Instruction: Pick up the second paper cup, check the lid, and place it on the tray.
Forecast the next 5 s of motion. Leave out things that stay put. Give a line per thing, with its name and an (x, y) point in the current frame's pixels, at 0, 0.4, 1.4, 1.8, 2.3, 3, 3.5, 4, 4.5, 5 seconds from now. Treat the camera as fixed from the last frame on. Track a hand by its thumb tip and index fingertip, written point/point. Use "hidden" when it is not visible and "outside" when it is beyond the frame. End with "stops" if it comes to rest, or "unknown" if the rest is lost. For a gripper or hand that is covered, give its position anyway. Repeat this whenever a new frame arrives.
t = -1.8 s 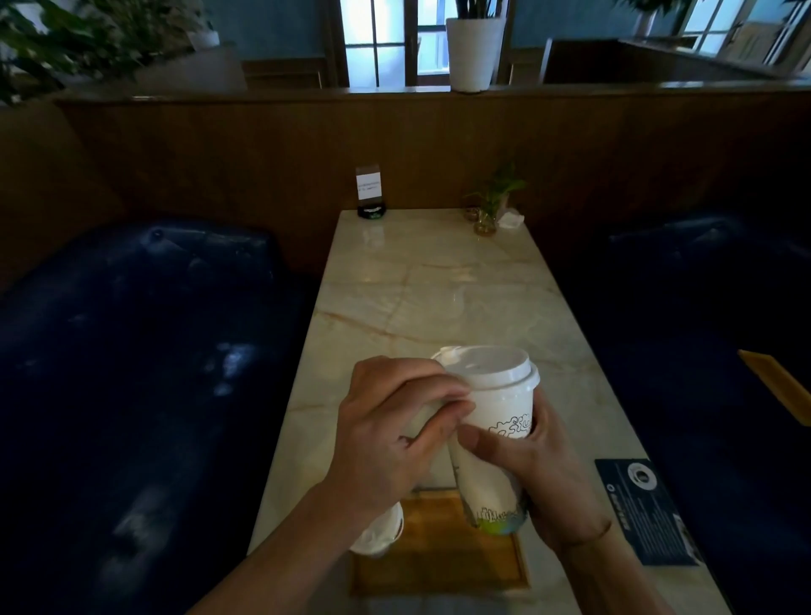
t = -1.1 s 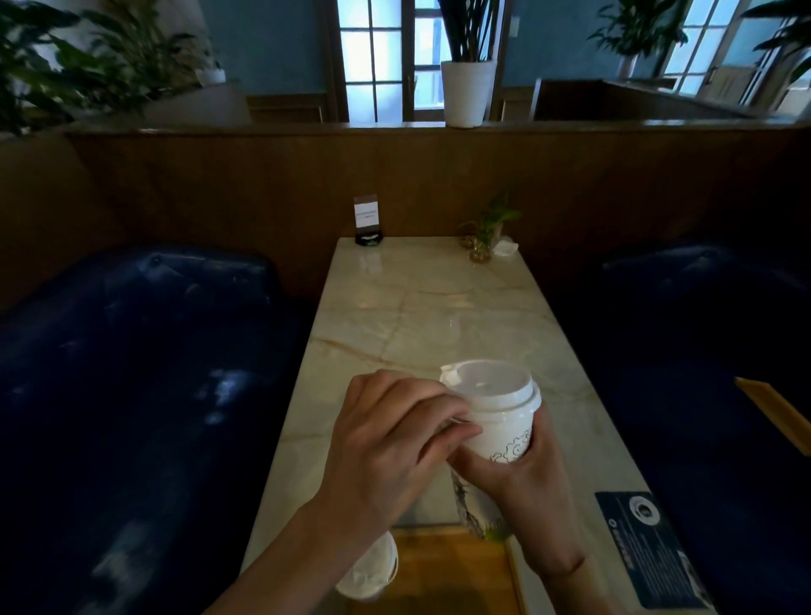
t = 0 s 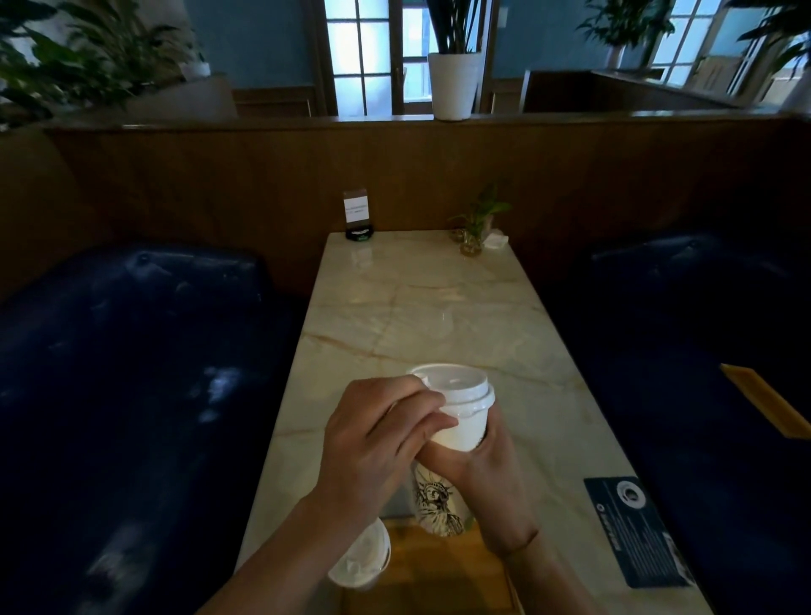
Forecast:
white lidded paper cup with green print: (450, 444) (454, 448) (452, 449) (445, 458) (457, 453) (455, 457) (461, 466) (462, 514) (455, 547) (434, 549)
left hand: (452, 409)/(439, 390) (457, 419)/(436, 393) (447, 424)/(430, 410) (439, 425)/(439, 406) (455, 425)/(458, 411) (443, 424)/(447, 415) (452, 446)/(456, 438) (456, 526)/(448, 490) (458, 592)/(443, 546) outside/(428, 563)
right hand: (403, 449)/(444, 392) (416, 458)/(441, 400) (418, 462)/(435, 405) (421, 475)/(444, 405) (414, 461)/(456, 396) (413, 466)/(453, 405) (431, 485)/(455, 422) (454, 564)/(464, 481) (438, 590)/(451, 526) (418, 578)/(438, 526)

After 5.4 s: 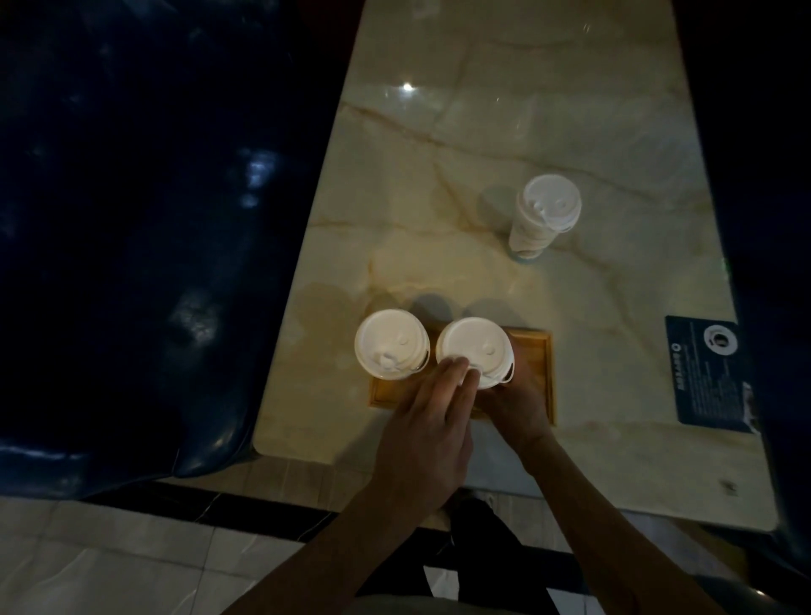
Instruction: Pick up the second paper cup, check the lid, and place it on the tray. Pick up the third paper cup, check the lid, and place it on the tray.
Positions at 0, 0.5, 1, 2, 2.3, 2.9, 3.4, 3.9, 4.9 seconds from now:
white lidded paper cup with blue base: (544, 218) (544, 218) (544, 218) (544, 218) (549, 212) (544, 220) (557, 206) (617, 200) (588, 260)
left hand: (465, 416)/(467, 369) (461, 414)/(463, 367) (458, 415)/(463, 370) (503, 263)/(510, 240) (525, 218)/(546, 189) (523, 221)/(539, 202) (545, 204)/(559, 180) (630, 155)/(647, 101) (587, 196)/(588, 164)
right hand: (456, 375)/(482, 333) (454, 380)/(484, 332) (449, 385)/(479, 331) (564, 340)/(574, 309) (539, 287)/(581, 249) (513, 238)/(556, 214) (528, 229)/(565, 195) (589, 216)/(654, 158) (522, 268)/(642, 185)

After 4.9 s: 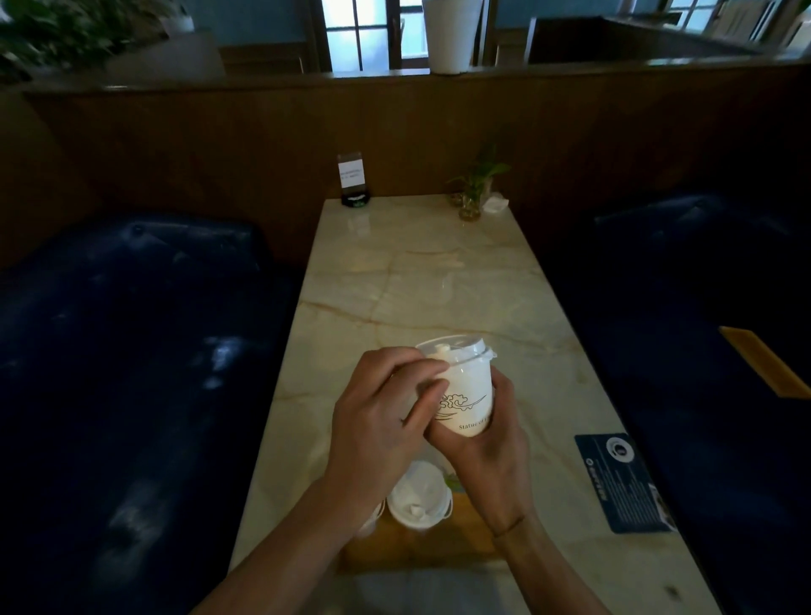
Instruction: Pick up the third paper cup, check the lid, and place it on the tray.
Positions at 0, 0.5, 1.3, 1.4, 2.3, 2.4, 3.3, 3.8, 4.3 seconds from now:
white lidded paper cup with blue base: (459, 408) (453, 410) (460, 398) (459, 400) (463, 387) (465, 393) (455, 384) (466, 395) (452, 381)
left hand: (438, 378)/(435, 362) (442, 374)/(441, 361) (444, 361)/(434, 344) (442, 359)/(435, 343) (449, 352)/(443, 338) (450, 357)/(444, 341) (445, 346)/(442, 335) stops
right hand: (419, 419)/(470, 366) (418, 417)/(459, 371) (430, 392)/(445, 356) (434, 394)/(443, 360) (423, 389)/(461, 347) (426, 395)/(457, 349) (413, 385)/(461, 342) (433, 394)/(454, 351) (412, 392)/(459, 338)

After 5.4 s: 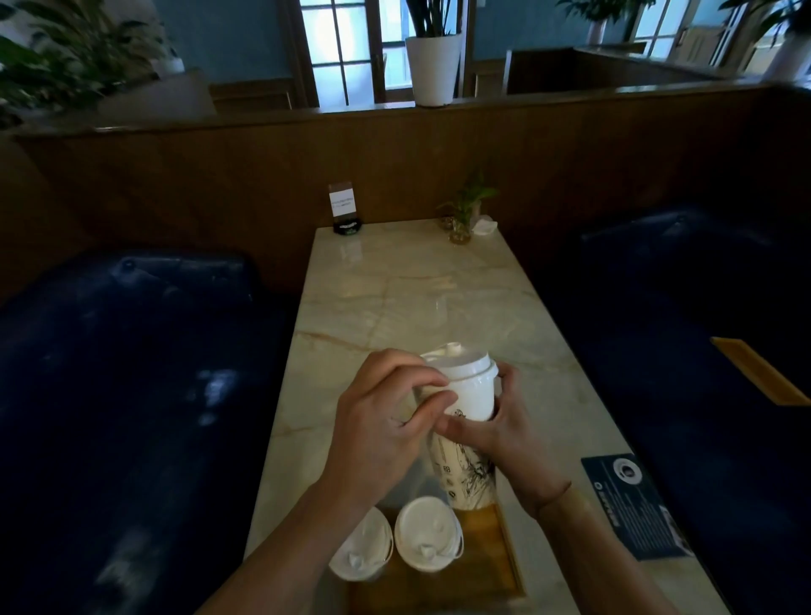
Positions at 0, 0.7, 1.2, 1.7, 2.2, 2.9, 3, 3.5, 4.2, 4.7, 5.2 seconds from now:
left hand: (453, 393)/(442, 379) (454, 387)/(443, 369) (443, 399)/(432, 386) (457, 402)/(449, 385) (436, 408)/(432, 394) (459, 390)/(451, 379) (457, 391)/(448, 379) (443, 385)/(437, 376) (454, 380)/(437, 365) (457, 396)/(442, 382) (440, 384)/(438, 375)
right hand: (428, 437)/(468, 372) (431, 422)/(467, 369) (423, 447)/(458, 385) (432, 424)/(471, 368) (445, 451)/(454, 382) (432, 430)/(466, 368) (436, 436)/(460, 371) (427, 441)/(449, 375) (411, 432)/(456, 367) (431, 430)/(449, 377) (417, 437)/(456, 363)

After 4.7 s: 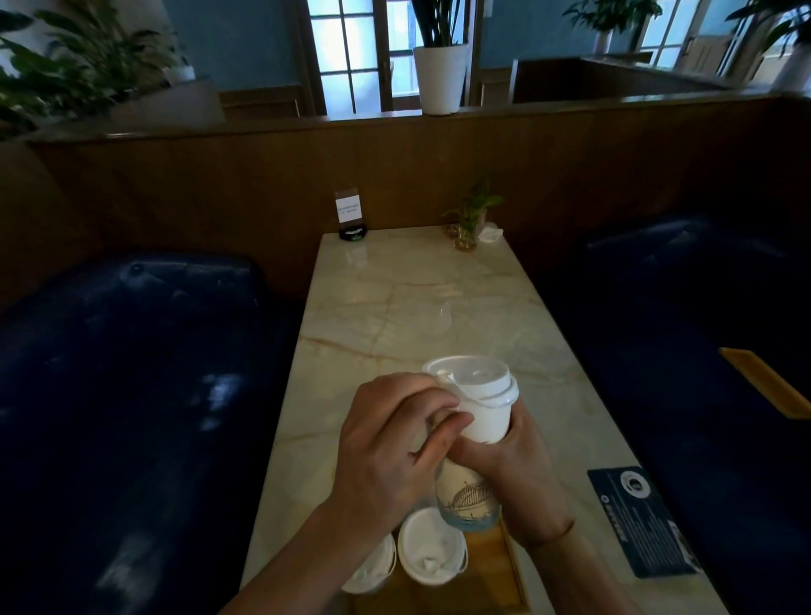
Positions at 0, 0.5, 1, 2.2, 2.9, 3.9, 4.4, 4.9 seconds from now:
white lidded paper cup with blue base: (470, 440) (463, 426) (474, 433) (476, 461) (493, 469) (579, 490) (552, 519) (520, 525)
left hand: (465, 410)/(450, 396) (447, 397)/(445, 388) (468, 405)/(451, 387) (464, 410)/(466, 405) (479, 414)/(483, 408) (569, 445)/(561, 421) (543, 494)/(531, 462) (517, 532)/(510, 484)
right hand: (437, 444)/(456, 389) (423, 450)/(463, 375) (444, 445)/(468, 382) (432, 462)/(467, 403) (455, 469)/(476, 412) (556, 498)/(557, 437) (543, 540)/(538, 478) (519, 571)/(518, 502)

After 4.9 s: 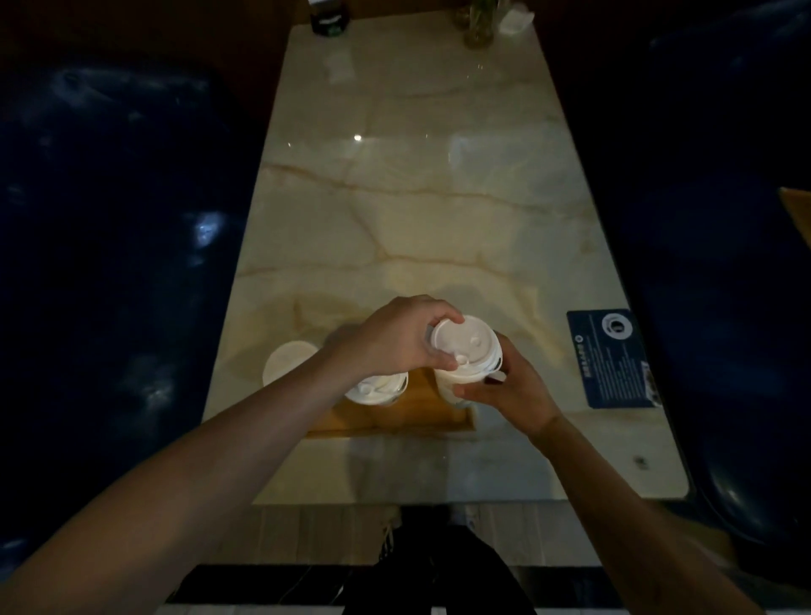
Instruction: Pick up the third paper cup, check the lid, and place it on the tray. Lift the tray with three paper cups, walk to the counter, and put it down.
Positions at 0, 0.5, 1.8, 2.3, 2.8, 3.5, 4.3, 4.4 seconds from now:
white lidded paper cup with blue base: (465, 358) (449, 366) (443, 371) (444, 369) (448, 372) (449, 371) (457, 365) (457, 365)
left hand: (456, 364)/(460, 318) (431, 385)/(447, 325) (423, 388)/(435, 335) (427, 389)/(437, 335) (431, 392)/(442, 338) (426, 390)/(436, 334) (295, 485)/(305, 477) (277, 474)/(283, 466)
right hand: (459, 398)/(472, 337) (433, 395)/(454, 340) (434, 400)/(449, 342) (436, 399)/(450, 345) (441, 406)/(457, 348) (457, 409)/(466, 356) (477, 443)/(494, 412) (467, 436)/(489, 408)

